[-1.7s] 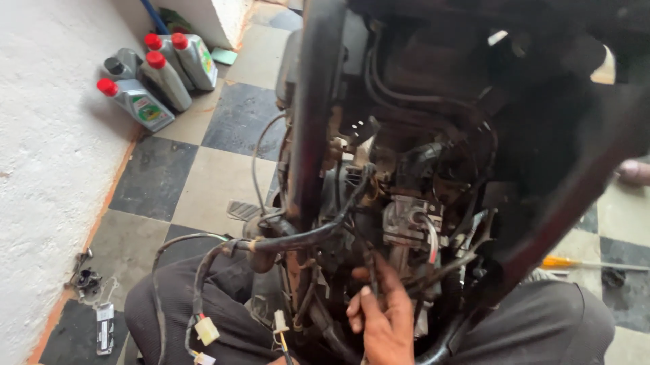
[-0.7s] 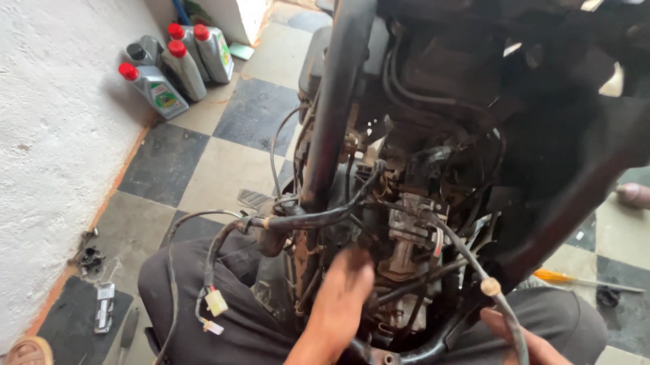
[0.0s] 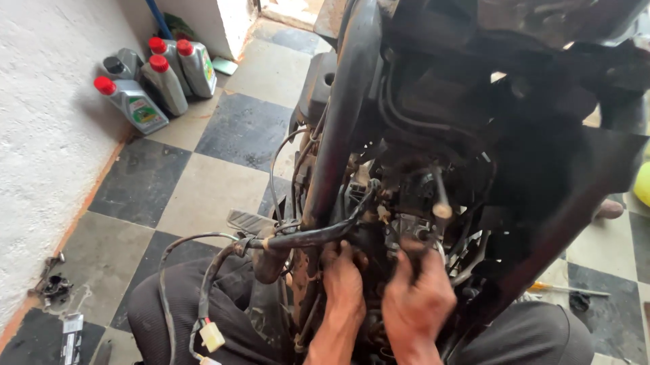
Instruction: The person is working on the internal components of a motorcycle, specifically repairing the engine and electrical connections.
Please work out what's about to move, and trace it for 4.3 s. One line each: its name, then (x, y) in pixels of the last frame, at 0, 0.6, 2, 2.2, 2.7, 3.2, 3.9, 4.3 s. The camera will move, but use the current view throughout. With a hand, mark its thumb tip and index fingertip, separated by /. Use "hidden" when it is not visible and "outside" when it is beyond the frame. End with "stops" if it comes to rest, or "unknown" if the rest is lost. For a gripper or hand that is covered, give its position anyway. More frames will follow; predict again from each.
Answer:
thick black wiring harness with connectors: (286, 240) (286, 240) (286, 240) (286, 240) (286, 240) (286, 240) (286, 240) (286, 225)
thin black cable with beige clip: (442, 210) (405, 180) hidden hidden hidden (361, 312) stops
left hand: (352, 241)/(357, 233) (347, 243)/(332, 234) unknown
right hand: (404, 254)/(408, 246) (389, 234)/(403, 209) (382, 322)/(376, 289) (342, 344)/(336, 309) outside/(322, 352) outside (345, 332)/(384, 267) (338, 276)/(367, 220)

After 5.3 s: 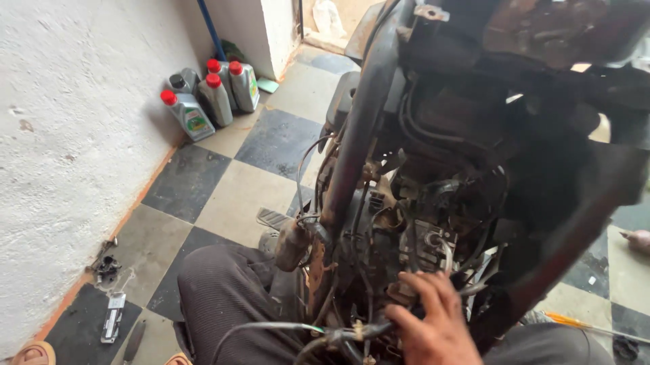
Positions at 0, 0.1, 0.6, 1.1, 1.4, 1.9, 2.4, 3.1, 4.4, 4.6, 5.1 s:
thick black wiring harness with connectors: (374, 330) (372, 328) (374, 324) (241, 326) (358, 269) (359, 271) (361, 273) (366, 266) (370, 280) (362, 264) (355, 240)
right hand: (403, 320)/(389, 308) (396, 332)/(383, 308) (366, 324)/(373, 309) (310, 279)/(343, 244) (333, 279)/(385, 231) (337, 337)/(388, 277) (338, 325)/(376, 274) (345, 298)/(360, 268) (379, 272)/(380, 253) (384, 261)/(378, 243) (380, 266)/(379, 240)

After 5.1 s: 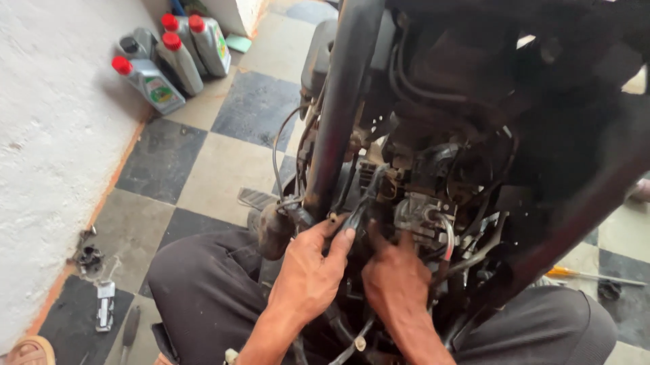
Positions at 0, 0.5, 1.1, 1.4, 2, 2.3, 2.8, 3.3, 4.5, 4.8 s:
thick black wiring harness with connectors: (350, 225) (344, 223) (352, 260) (343, 273) (340, 271) (341, 277) (369, 268) (381, 249) (290, 230) (290, 230)
thin black cable with beige clip: (360, 344) (351, 334) (341, 314) (348, 328) (351, 275) (335, 287) (350, 306) hidden (340, 272) (336, 279)
left hand: (349, 229)/(350, 223) (345, 225)/(347, 231) (347, 276)/(345, 241) (355, 350)/(347, 305) (373, 318)/(361, 284) (338, 320)/(348, 307) (361, 253)/(346, 246) (367, 242)/(365, 220) (260, 232)/(257, 228) (266, 230)/(260, 229)
right hand: (378, 247)/(377, 218) (360, 226)/(364, 227) (366, 228)/(374, 226) (361, 226)/(365, 213) (363, 210)/(376, 200) (372, 218)/(362, 183) (367, 220)/(361, 187) (392, 183)/(372, 179) (366, 205)/(367, 203) (359, 221)/(352, 208)

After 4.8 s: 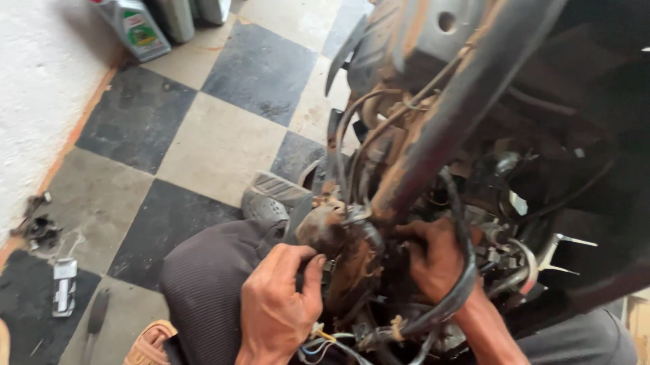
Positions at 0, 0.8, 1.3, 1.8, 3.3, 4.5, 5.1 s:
thick black wiring harness with connectors: (432, 318) (463, 335) (450, 300) (425, 292) outside (548, 172) (413, 348)
thin black cable with beige clip: (429, 343) (407, 313) (394, 294) hidden (380, 328) (345, 322) (384, 337)
left hand: (321, 257)/(312, 256) (394, 349)/(386, 333) (425, 350)/(425, 296) (388, 334)/(398, 283) outside/(338, 354) (309, 347)/(301, 330) outside/(404, 359)
right hand: (412, 246)/(403, 228) (401, 268)/(394, 252) (444, 254)/(455, 227) (412, 260)/(428, 230) (532, 238)/(494, 236) (545, 193)/(557, 199) (454, 254)/(440, 257)

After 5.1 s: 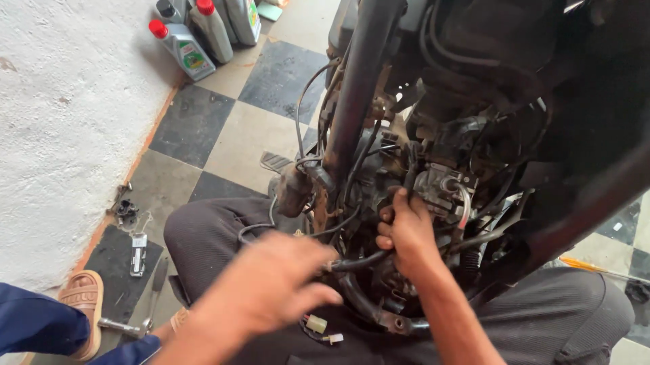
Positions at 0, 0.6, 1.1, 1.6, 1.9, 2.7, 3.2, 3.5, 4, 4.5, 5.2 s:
thick black wiring harness with connectors: (357, 264) (349, 262) (364, 267) (356, 263) (358, 262) (354, 261) (357, 264) (362, 293) (380, 285) (363, 292) (368, 263)
thin black cable with beige clip: (317, 235) (317, 235) (317, 235) (305, 216) (312, 211) (313, 228) (308, 218) (332, 255) (353, 274) (371, 266) (375, 249)
left hand: (327, 288)/(323, 247) (339, 280)/(325, 266) (351, 297)/(355, 269) (289, 252)/(275, 230) (304, 251)/(290, 233) (294, 234)/(288, 223) (250, 200)/(262, 188) (301, 266)/(291, 248) (335, 277)/(316, 248) (342, 312)/(337, 284) (351, 278)/(357, 257)
right hand: (400, 190)/(390, 195) (386, 189)/(403, 167) (389, 186)/(411, 166) (383, 203)/(411, 165) (386, 202)/(419, 165) (382, 215)/(411, 169) (363, 253)/(364, 251) (369, 279)/(370, 266) (373, 200)/(371, 185) (374, 214)/(376, 195) (376, 198)/(380, 203)

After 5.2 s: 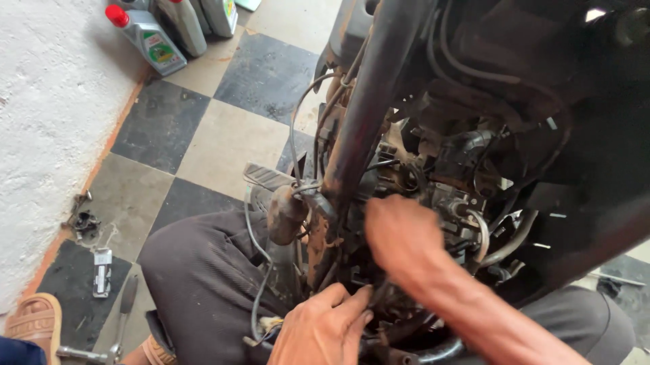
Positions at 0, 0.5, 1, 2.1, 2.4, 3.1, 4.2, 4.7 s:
thick black wiring harness with connectors: (378, 299) (390, 326) (369, 322) (404, 312) stops
thin black cable with beige clip: (386, 284) (402, 277) (375, 302) (442, 228) (397, 227) (373, 206) (315, 228) (308, 215)
left hand: (365, 326)/(370, 300) (379, 332)/(380, 296) (366, 325)/(349, 322) (424, 138)/(407, 152) (472, 79)/(465, 105) (258, 120)/(266, 115) (308, 190)/(317, 180) (325, 198)/(330, 193)
right hand: (385, 225)/(387, 229) (392, 223)/(383, 206) (371, 266)/(367, 235) (497, 262)/(491, 235) (433, 227)/(419, 212) (398, 195)/(387, 184) (373, 196)/(364, 199) (382, 214)/(374, 212)

